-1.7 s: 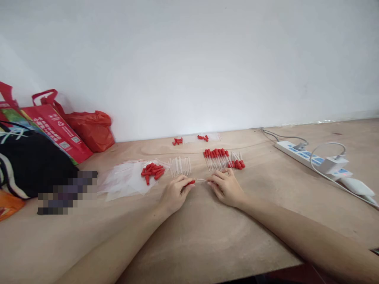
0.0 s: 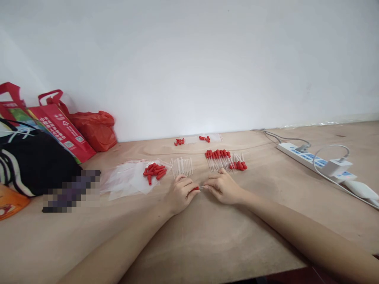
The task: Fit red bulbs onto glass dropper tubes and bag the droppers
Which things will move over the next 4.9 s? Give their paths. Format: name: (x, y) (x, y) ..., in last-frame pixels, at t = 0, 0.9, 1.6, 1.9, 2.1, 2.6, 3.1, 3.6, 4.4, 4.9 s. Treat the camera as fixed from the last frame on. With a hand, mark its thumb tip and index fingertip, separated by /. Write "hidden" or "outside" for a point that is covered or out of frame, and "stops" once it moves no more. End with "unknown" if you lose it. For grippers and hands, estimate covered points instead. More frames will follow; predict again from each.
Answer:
red rubber bulb: (195, 189) hidden (201, 156) stops
glass dropper tube: (203, 187) hidden hidden (203, 165) stops
red rubber bulb: hidden hidden hidden (174, 170) (192, 184) (196, 185) (197, 188) (198, 190) (200, 190) (204, 159)
glass dropper tube: hidden hidden hidden (200, 165) (210, 177) (205, 184) (204, 187) (205, 188) (204, 190) (209, 165)
left hand: (199, 190)/(200, 192) (159, 169)/(162, 170) (155, 170)/(158, 170) (172, 173)/(176, 170) (193, 186)/(191, 186) (197, 188)/(199, 187) (197, 189)/(199, 190) (198, 190)/(199, 193) (200, 191)/(199, 194) (182, 176)/(179, 168)
right hand: (207, 189)/(206, 193) (201, 162)/(202, 161) (192, 163)/(194, 166) (205, 170)/(202, 169) (218, 181)/(210, 179) (213, 187)/(207, 186) (213, 188)/(206, 187) (214, 185)/(205, 186) (206, 188)/(206, 197) (211, 170)/(209, 173)

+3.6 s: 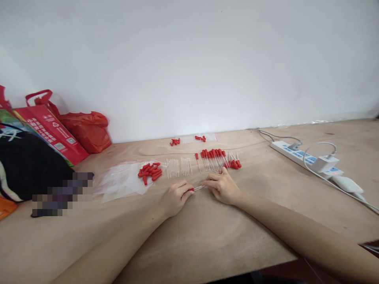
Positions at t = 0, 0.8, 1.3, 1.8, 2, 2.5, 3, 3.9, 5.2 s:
red rubber bulb: (191, 190) (193, 190) (198, 159) (198, 155) stops
glass dropper tube: (200, 188) (198, 189) (203, 165) hidden hidden hidden (201, 164) stops
red rubber bulb: hidden hidden hidden hidden hidden (167, 173) (181, 180) (189, 184) (191, 185)
glass dropper tube: hidden hidden hidden hidden hidden hidden (200, 172) (197, 184) (197, 185)
left hand: (193, 190)/(194, 193) (194, 190)/(194, 194) (177, 176)/(173, 169) (161, 174)/(158, 173) (159, 175)/(158, 175) (167, 174)/(167, 175) (181, 181)/(184, 178) (191, 186)/(192, 187) (192, 185)/(193, 186)
right hand: (208, 185)/(200, 186) (201, 188)/(200, 197) (206, 170)/(203, 173) (200, 160)/(202, 159) (198, 161)/(199, 161) (191, 167)/(191, 169) (207, 176)/(201, 172) (206, 183)/(198, 183) (200, 188)/(199, 190)

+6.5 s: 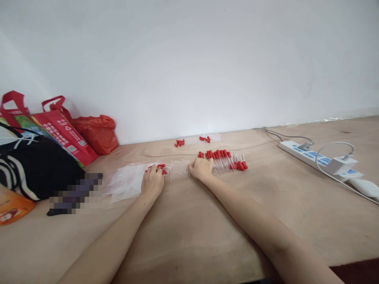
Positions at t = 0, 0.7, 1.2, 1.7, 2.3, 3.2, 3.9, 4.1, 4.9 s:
red rubber bulb: hidden (188, 180) (195, 183) (194, 182) (197, 186) (197, 191) (209, 156) (208, 155) hidden
glass dropper tube: hidden (198, 166) (203, 183) (203, 180) (204, 186) (203, 189) (212, 161) hidden hidden
left hand: (164, 174)/(162, 175) (186, 182)/(188, 180) (194, 185)/(198, 187) (193, 183)/(197, 183) (199, 188)/(200, 189) (201, 192)/(200, 196) (168, 176)/(164, 173) (162, 174)/(158, 173) (172, 174)/(173, 175)
right hand: (191, 164)/(195, 168) (202, 169)/(200, 168) (213, 184)/(205, 181) (213, 184)/(205, 180) (212, 186)/(205, 185) (207, 189)/(210, 194) (210, 160)/(211, 163) (208, 160)/(209, 160) (192, 168)/(193, 169)

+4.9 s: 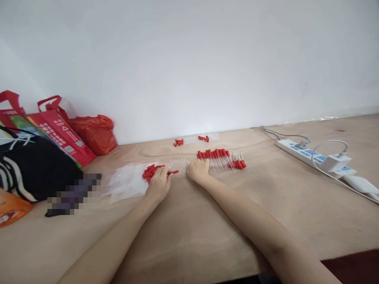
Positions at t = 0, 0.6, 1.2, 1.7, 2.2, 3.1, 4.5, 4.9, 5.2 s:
red rubber bulb: (174, 172) (192, 183) (193, 184) (194, 188) (195, 190) (196, 175) hidden hidden hidden
glass dropper tube: hidden (210, 177) (201, 183) (202, 186) (202, 189) (205, 179) hidden hidden hidden
red rubber bulb: hidden hidden hidden hidden hidden hidden (153, 169) (183, 183) (192, 183)
glass dropper tube: hidden hidden hidden hidden hidden hidden hidden (200, 169) (206, 179)
left hand: (172, 174)/(172, 175) (194, 185)/(193, 185) (194, 185)/(196, 187) (197, 189)/(197, 191) (198, 191)/(197, 194) (192, 184)/(192, 175) (152, 179)/(158, 169) (187, 184)/(186, 184) (193, 184)/(195, 180)
right hand: (192, 168)/(193, 169) (218, 180)/(209, 178) (211, 185)/(199, 182) (213, 185)/(201, 185) (210, 189)/(206, 191) (208, 180)/(208, 184) (185, 168)/(188, 170) (206, 174)/(203, 173) (217, 182)/(208, 181)

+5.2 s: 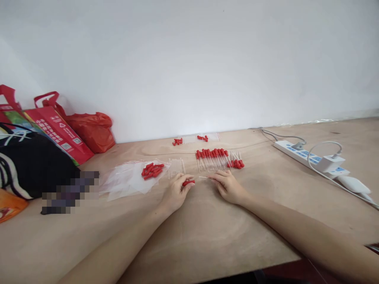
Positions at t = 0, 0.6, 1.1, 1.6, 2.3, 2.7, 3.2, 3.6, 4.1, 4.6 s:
red rubber bulb: (190, 181) (193, 185) (193, 187) (193, 190) (195, 173) (215, 154) hidden hidden hidden hidden
glass dropper tube: (204, 177) (202, 184) (202, 186) (201, 189) (206, 176) hidden hidden hidden hidden hidden
left hand: (192, 183)/(194, 179) (195, 186)/(197, 188) (197, 188)/(197, 190) (198, 191)/(198, 194) (190, 185)/(189, 171) (165, 172)/(162, 166) (160, 169)/(155, 162) (164, 169)/(161, 163) (172, 171)/(169, 166) (160, 170)/(155, 170)
right hand: (215, 181)/(206, 179) (210, 185)/(202, 183) (210, 186)/(206, 187) (204, 188)/(205, 197) (210, 178)/(208, 179) (215, 158)/(216, 156) (209, 159)/(211, 159) (183, 166)/(188, 165) (200, 168)/(198, 167) (221, 172)/(216, 167)

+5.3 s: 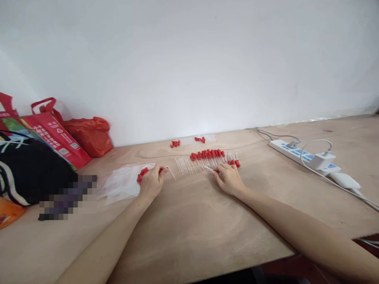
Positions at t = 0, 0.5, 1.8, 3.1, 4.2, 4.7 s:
red rubber bulb: (162, 169) (188, 181) (191, 191) (197, 158) hidden hidden
glass dropper tube: (210, 170) (198, 180) (197, 188) hidden hidden hidden
red rubber bulb: hidden hidden hidden hidden (180, 180) (187, 183)
left hand: (166, 169)/(165, 170) (188, 183)/(191, 183) (194, 191)/(193, 194) (154, 174)/(151, 173) (183, 182)/(183, 182) (189, 184)/(191, 184)
right hand: (214, 172)/(214, 174) (204, 182)/(203, 183) (202, 187)/(205, 192) (195, 164)/(196, 166) (211, 175)/(209, 177) (212, 180)/(203, 180)

